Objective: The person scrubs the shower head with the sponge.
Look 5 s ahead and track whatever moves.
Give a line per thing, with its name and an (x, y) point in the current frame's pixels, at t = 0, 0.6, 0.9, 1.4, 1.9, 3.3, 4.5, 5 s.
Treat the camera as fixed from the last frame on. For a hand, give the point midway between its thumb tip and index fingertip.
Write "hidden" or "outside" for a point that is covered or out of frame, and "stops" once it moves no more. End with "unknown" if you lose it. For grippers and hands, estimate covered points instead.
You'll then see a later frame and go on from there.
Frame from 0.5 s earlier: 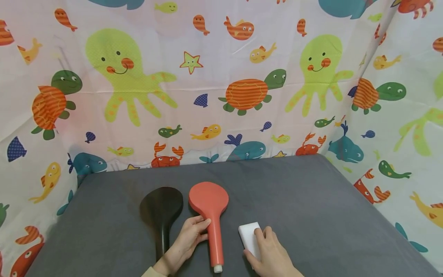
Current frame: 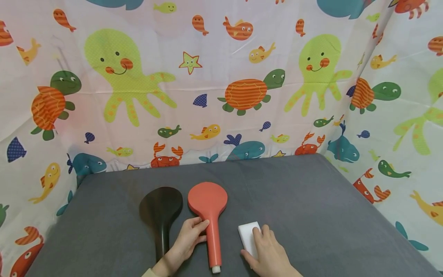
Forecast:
black shower head: (161, 209) (161, 209) (161, 209) (161, 210) (161, 210) (214, 212) (216, 191) (212, 205)
red shower head: (208, 205) (204, 208) (201, 255) stops
white sponge: (248, 238) (248, 238) (248, 238) (248, 238) (248, 238) (228, 183) (202, 215) (230, 177)
left hand: (213, 218) (206, 224) (182, 219) (161, 229) (166, 234) (202, 245) stops
right hand: (249, 243) (251, 240) (254, 235) (247, 239) (247, 243) (229, 199) (211, 228) (232, 190)

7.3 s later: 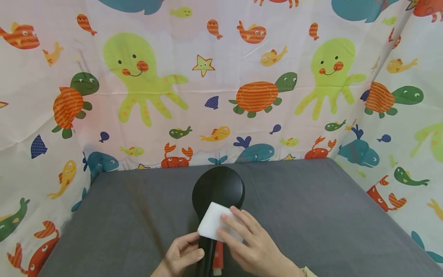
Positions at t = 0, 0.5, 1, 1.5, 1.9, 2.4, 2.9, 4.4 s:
black shower head: (217, 192) (210, 198) (214, 200) (213, 196) (215, 201) (210, 199) (230, 211) (240, 221)
white sponge: (215, 222) (234, 200) (240, 195) (226, 220) (247, 194) (239, 212) (253, 180) (252, 183)
left hand: (208, 240) (208, 243) (211, 248) (208, 246) (210, 249) (208, 244) (213, 250) (214, 247)
right hand: (226, 236) (236, 216) (245, 208) (235, 231) (250, 205) (243, 222) (261, 187) (262, 186)

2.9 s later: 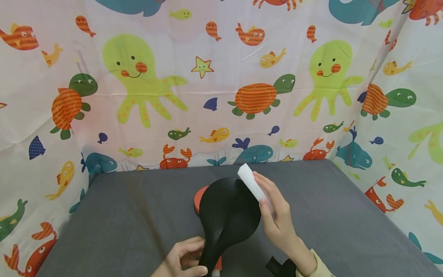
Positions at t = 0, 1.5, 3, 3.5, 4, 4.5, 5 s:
black shower head: (228, 213) (238, 223) (234, 218) (233, 219) (240, 210) (221, 223) (242, 198)
white sponge: (251, 182) (249, 185) (254, 188) (255, 189) (214, 223) (238, 201) (225, 209)
left hand: (210, 252) (211, 249) (209, 239) (208, 239) (206, 240) (205, 237) (203, 235)
right hand: (259, 189) (259, 188) (259, 195) (255, 199) (221, 243) (238, 220) (229, 228)

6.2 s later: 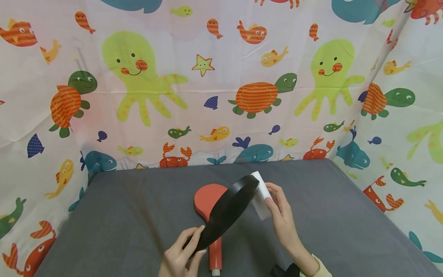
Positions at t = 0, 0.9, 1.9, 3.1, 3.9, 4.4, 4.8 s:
black shower head: (231, 206) (224, 210) (215, 213) (232, 196) (215, 226) (207, 203) (194, 196)
white sponge: (261, 196) (242, 207) (235, 202) (213, 213) (217, 202) (225, 219) (208, 261)
left hand: (208, 235) (216, 245) (216, 245) (219, 251) (221, 250) (210, 239) (200, 229)
right hand: (265, 191) (244, 209) (234, 210) (219, 225) (222, 215) (228, 228) (215, 273)

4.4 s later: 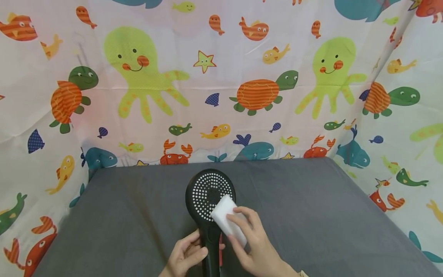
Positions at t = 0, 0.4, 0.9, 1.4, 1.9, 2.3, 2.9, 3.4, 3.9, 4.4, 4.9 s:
black shower head: (208, 200) (195, 193) (197, 197) (174, 191) (189, 197) (182, 195) (193, 192) (197, 199) (190, 194) (192, 200) (202, 199)
white sponge: (226, 216) (209, 257) (212, 230) (210, 255) (206, 237) (211, 254) (210, 253) (224, 228) (215, 254) (219, 238) (217, 249)
left hand: (212, 236) (201, 226) (206, 234) (195, 222) (200, 234) (197, 224) (198, 225) (205, 231) (201, 228) (205, 234) (205, 233)
right hand: (230, 224) (217, 269) (213, 238) (213, 263) (211, 248) (216, 264) (214, 254) (224, 226) (217, 253) (220, 236) (219, 256)

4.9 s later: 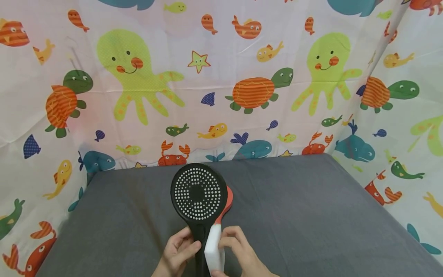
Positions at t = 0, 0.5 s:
white sponge: (214, 249) (203, 253)
right hand: (216, 255) (208, 261)

